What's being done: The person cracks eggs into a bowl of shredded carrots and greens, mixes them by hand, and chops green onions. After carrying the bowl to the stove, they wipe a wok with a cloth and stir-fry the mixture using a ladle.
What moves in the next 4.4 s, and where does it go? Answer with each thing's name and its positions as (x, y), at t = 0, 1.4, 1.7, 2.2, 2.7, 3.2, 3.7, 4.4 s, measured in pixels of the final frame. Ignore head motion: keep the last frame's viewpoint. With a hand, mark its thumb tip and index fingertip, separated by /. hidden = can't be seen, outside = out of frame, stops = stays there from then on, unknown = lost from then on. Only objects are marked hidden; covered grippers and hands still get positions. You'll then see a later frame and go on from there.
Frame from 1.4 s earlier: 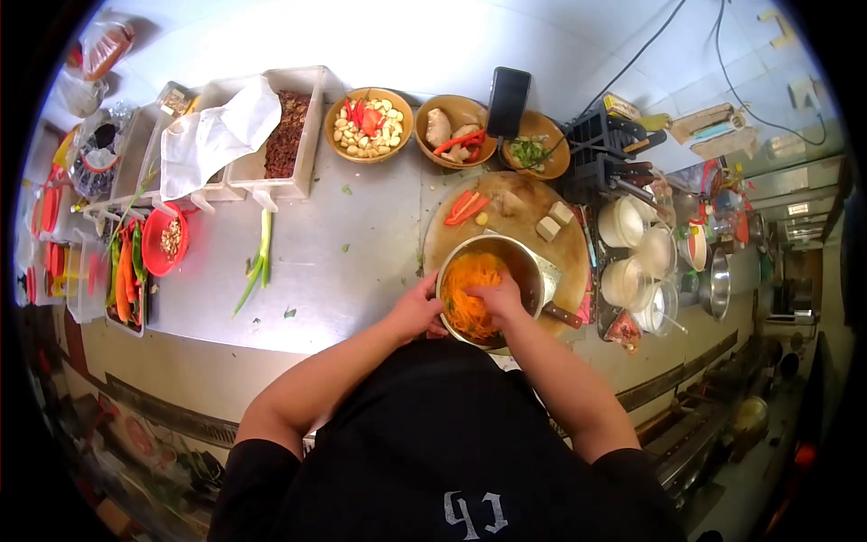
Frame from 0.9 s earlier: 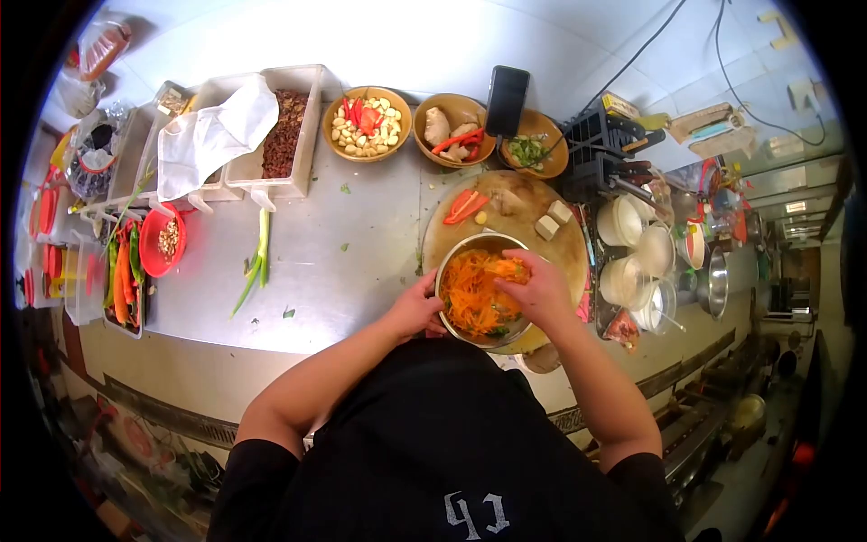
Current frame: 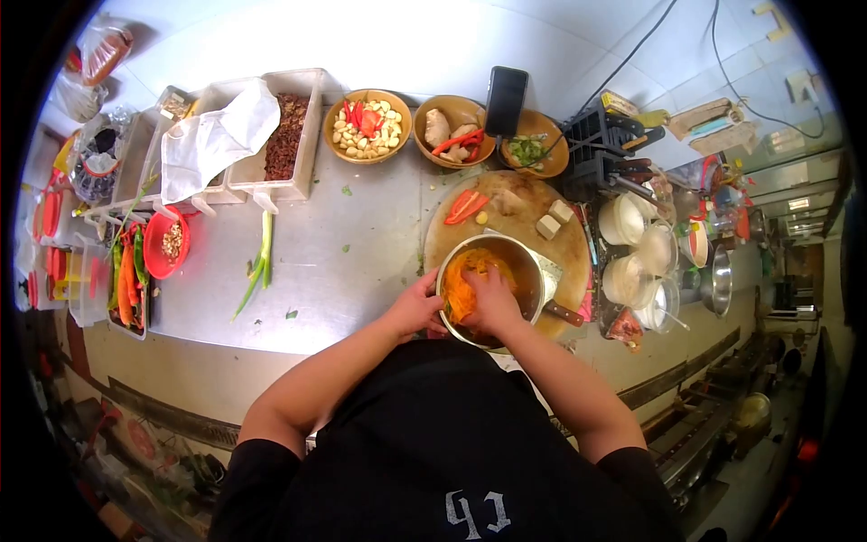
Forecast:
right hand: (473, 314)/(474, 270) (495, 290)/(501, 268) (481, 303)/(465, 272) (495, 297)/(497, 272) (497, 283)/(498, 263) (501, 293)/(499, 269) (493, 299)/(490, 269) (475, 310)/(461, 279)

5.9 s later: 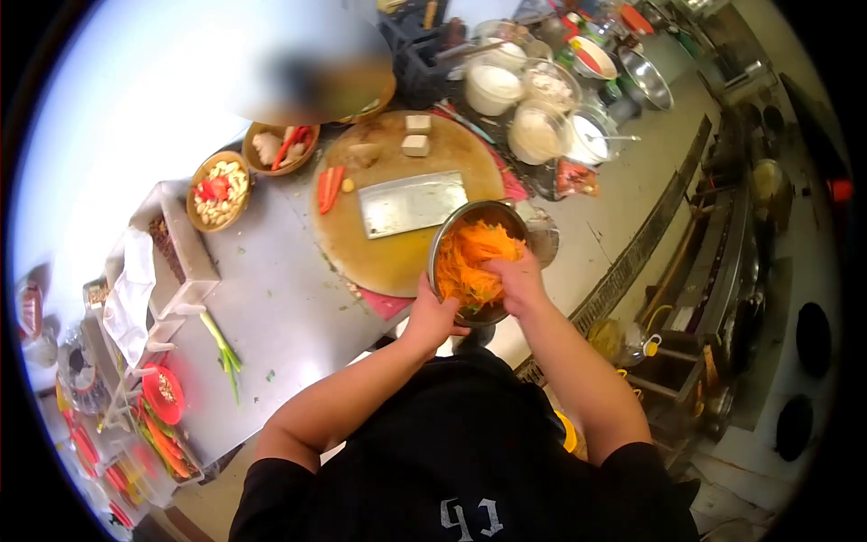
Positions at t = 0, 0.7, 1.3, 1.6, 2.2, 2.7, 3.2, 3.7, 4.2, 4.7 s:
steel mixing bowl: (480, 263) (669, 305) (719, 274) (726, 250) (750, 219) (757, 216) (760, 222) stops
shredded carrots with greens: (473, 263) (651, 299) (710, 273) (717, 249) (757, 214) (758, 214) (754, 224) (753, 226) (773, 215) (768, 218)
left hand: (456, 300)/(435, 273) (657, 312)/(654, 301) (713, 265)/(708, 265) (721, 238)/(716, 243) (747, 213)/(744, 213) (754, 208)/(752, 209) (756, 213)/(755, 214) (759, 217)/(757, 221) stops
right hand: (485, 259)/(488, 240) (654, 300)/(652, 292) (716, 268)/(715, 268) (717, 259)/(716, 250) (761, 215)/(759, 217) (761, 218)/(761, 220) (759, 227)/(756, 230) (753, 226)/(755, 229) (778, 222)/(778, 224) (772, 225)/(772, 225)

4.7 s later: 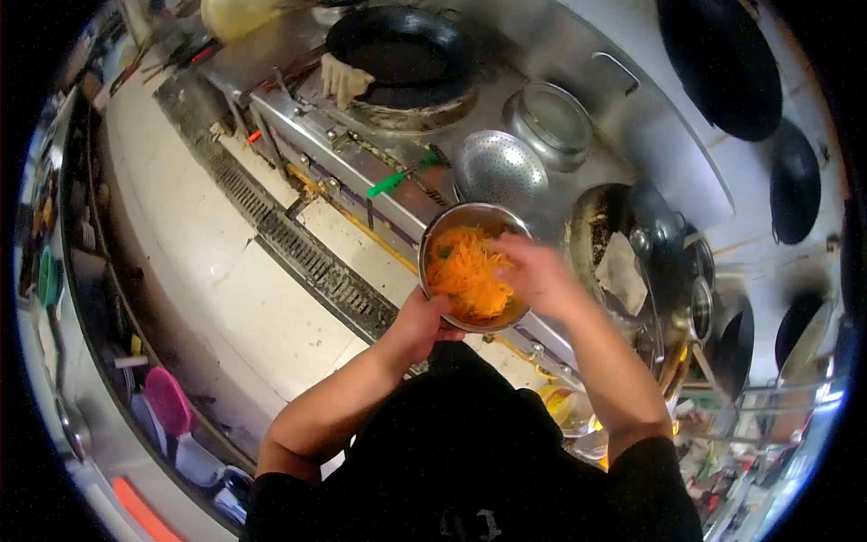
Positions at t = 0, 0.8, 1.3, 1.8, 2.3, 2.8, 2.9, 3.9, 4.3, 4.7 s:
steel mixing bowl: (477, 267) (476, 173) (446, 163) (416, 178) (257, 321) outside outside hidden hidden hidden
shredded carrots with greens: (471, 274) (475, 175) (446, 162) (419, 177) (266, 321) outside outside hidden hidden hidden
left hand: (450, 298)/(456, 284) (458, 197)/(456, 194) (437, 187)/(434, 190) (407, 205)/(403, 206) (287, 373)/(285, 360) outside outside (414, 404)/(406, 382) (555, 356)/(549, 349) (627, 279)/(619, 282)
right hand: (507, 264)/(500, 248) (542, 115)/(541, 120) (557, 146)/(557, 143) (557, 121)/(558, 126) (513, 128)/(509, 117) (405, 278)/(404, 264) (416, 285)/(417, 272) (601, 427)/(602, 425) (662, 348)/(648, 345) (662, 345)/(672, 332)

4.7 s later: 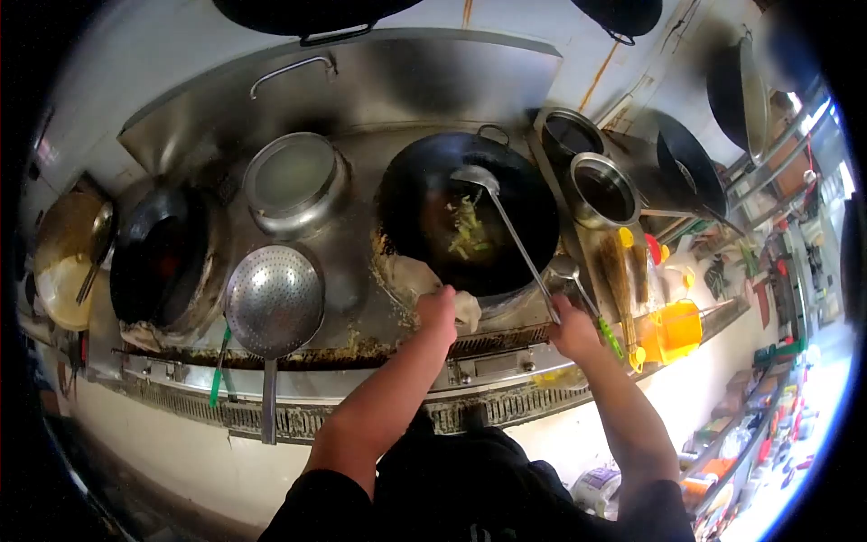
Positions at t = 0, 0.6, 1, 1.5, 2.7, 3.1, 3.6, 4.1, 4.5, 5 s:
black wok with loop handle: (467, 217) (475, 216) (503, 212) (529, 225) (467, 211) stops
long steel ladle: (504, 224) (531, 223) (553, 240) (572, 249) (356, 186) (307, 190) (402, 173) (512, 280) (514, 286) (499, 250)
beige cloth: (427, 286) (421, 295) (437, 305) (464, 328) (449, 304) stops
left hand: (450, 287)/(448, 293) (448, 316)/(445, 319) (463, 331)/(453, 324) (482, 348)/(472, 327) (459, 310)/(460, 316) (297, 418)/(277, 405) (280, 416)/(256, 399) (289, 415)/(266, 400) (350, 431)/(339, 417) (393, 421)/(390, 424)
right hand: (550, 325)/(555, 296) (587, 330)/(591, 298) (599, 353)/(606, 318) (602, 367)/(611, 332) (389, 258)/(385, 230) (321, 200)/(315, 206) (469, 209)/(430, 204) (569, 320)/(562, 323) (570, 328)/(554, 325) (560, 305)/(558, 292)

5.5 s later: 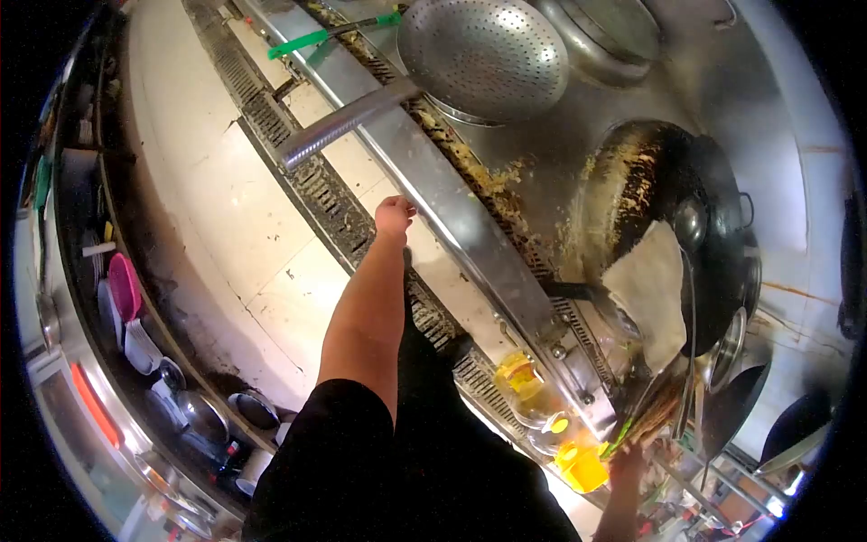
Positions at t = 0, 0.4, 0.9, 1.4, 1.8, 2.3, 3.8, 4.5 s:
long steel ladle: (692, 285) (692, 285) (692, 285) (692, 285) (692, 285) (692, 285) (692, 285) (717, 293)
left hand: (403, 201)/(406, 200) (405, 197)/(407, 198) (405, 197)/(404, 203) (409, 215)/(413, 217) (450, 257)/(449, 246) (441, 248)/(446, 237) (409, 279)/(411, 278) (674, 294)/(654, 294)
right hand: (640, 444)/(633, 435) (581, 434)/(574, 428) (575, 425)/(572, 424) (559, 420)/(554, 420) (543, 403)/(537, 403) (544, 376)/(538, 377) (600, 430)/(586, 421) (669, 416)/(685, 398)

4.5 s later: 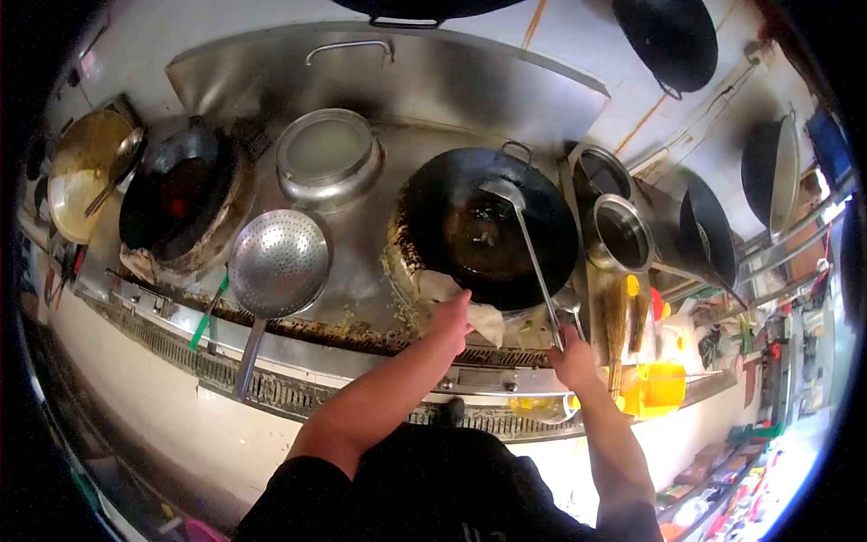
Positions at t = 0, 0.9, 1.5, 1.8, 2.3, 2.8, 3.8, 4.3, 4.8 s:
black wok with loop handle: (490, 229) (528, 231) (558, 256) (557, 253) (552, 255) (506, 248) (494, 232) (486, 229) (486, 229)
long steel ladle: (526, 241) (575, 261) (592, 291) (588, 287) (587, 287) (595, 286) (592, 286) (564, 267) (328, 306)
beige cloth: (458, 301) (459, 318) (489, 352) (484, 354) (485, 359) (454, 323) (482, 313) (473, 316) (473, 316)
left hand: (468, 293)/(465, 302) (470, 338)/(460, 317) (498, 370)/(503, 348) (495, 371)/(495, 350) (496, 374)/(494, 352) (466, 328)/(458, 319) (486, 303)/(485, 310) (479, 326)/(475, 337) (343, 389)/(343, 387)
right hand: (556, 352)/(563, 327) (578, 376)/(593, 348) (568, 392)/(583, 372) (564, 391)/(579, 376) (564, 388)/(576, 373) (573, 392)/(575, 379) (579, 401)/(578, 386) (569, 401)/(564, 382) (376, 375)/(372, 370)

